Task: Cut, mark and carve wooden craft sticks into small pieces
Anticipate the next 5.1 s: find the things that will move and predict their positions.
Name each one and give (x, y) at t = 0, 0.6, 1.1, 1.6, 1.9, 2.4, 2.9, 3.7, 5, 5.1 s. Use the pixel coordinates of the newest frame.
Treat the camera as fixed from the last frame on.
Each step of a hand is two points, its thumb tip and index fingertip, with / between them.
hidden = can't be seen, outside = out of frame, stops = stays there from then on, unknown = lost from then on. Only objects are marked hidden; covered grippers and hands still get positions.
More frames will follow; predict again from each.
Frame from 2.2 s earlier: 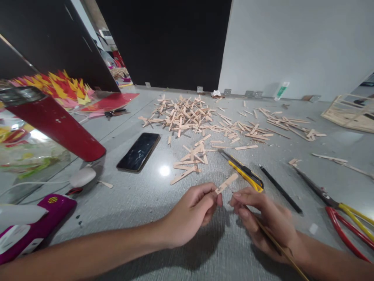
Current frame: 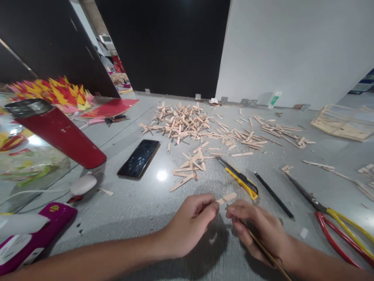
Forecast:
notched wooden craft stick: (225, 200) (217, 187) (222, 190) (226, 194) (226, 194) (226, 195) (228, 199) (228, 202) (220, 191) (223, 190)
slim yellow and black craft knife: (262, 247) (259, 239) (259, 238) (257, 241) (257, 242) (257, 241) (250, 258) (255, 251) (261, 240) (261, 240)
left hand: (217, 206)/(208, 221) (222, 198)/(222, 211) (221, 202)/(223, 219) (211, 213)/(220, 212) (207, 215)/(220, 204) (215, 213)/(217, 224) (209, 217)/(214, 224) (209, 219)/(213, 226) (220, 202)/(219, 223) (219, 201)/(220, 222)
right hand: (237, 223)/(230, 219) (233, 216)/(235, 215) (235, 211)/(231, 214) (236, 218)/(232, 225) (238, 218)/(232, 222) (236, 217)/(229, 221) (230, 221)/(231, 239) (232, 218)/(235, 241) (232, 214)/(232, 220) (233, 212)/(231, 217)

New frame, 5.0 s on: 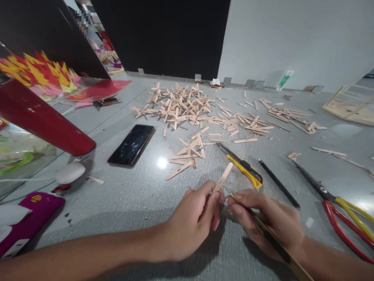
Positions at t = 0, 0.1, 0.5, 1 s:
slim yellow and black craft knife: (269, 236) (269, 235) (270, 237) (279, 228)
left hand: (221, 193)/(220, 214) (220, 191)/(221, 213) (221, 192)/(220, 216) (222, 184)/(220, 209)
right hand: (235, 206)/(235, 213) (236, 204)/(234, 210) (236, 200)/(233, 210) (235, 198)/(234, 200)

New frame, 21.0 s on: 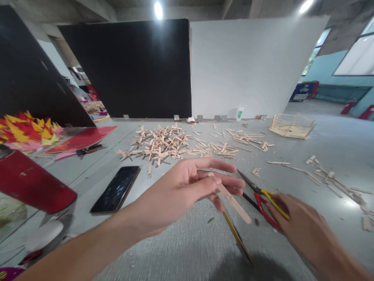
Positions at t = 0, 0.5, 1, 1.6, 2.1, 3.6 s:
notched wooden craft stick: (231, 201) (207, 222) (199, 225) (261, 230) (258, 229) (238, 220)
left hand: (228, 177)/(239, 175) (223, 176)/(238, 178) (224, 180)/(239, 192) (231, 234)/(261, 231) (247, 233)/(258, 241) (238, 224)/(238, 246)
right hand: (269, 203)/(268, 208) (282, 198)/(276, 196) (276, 198)/(275, 173) unknown

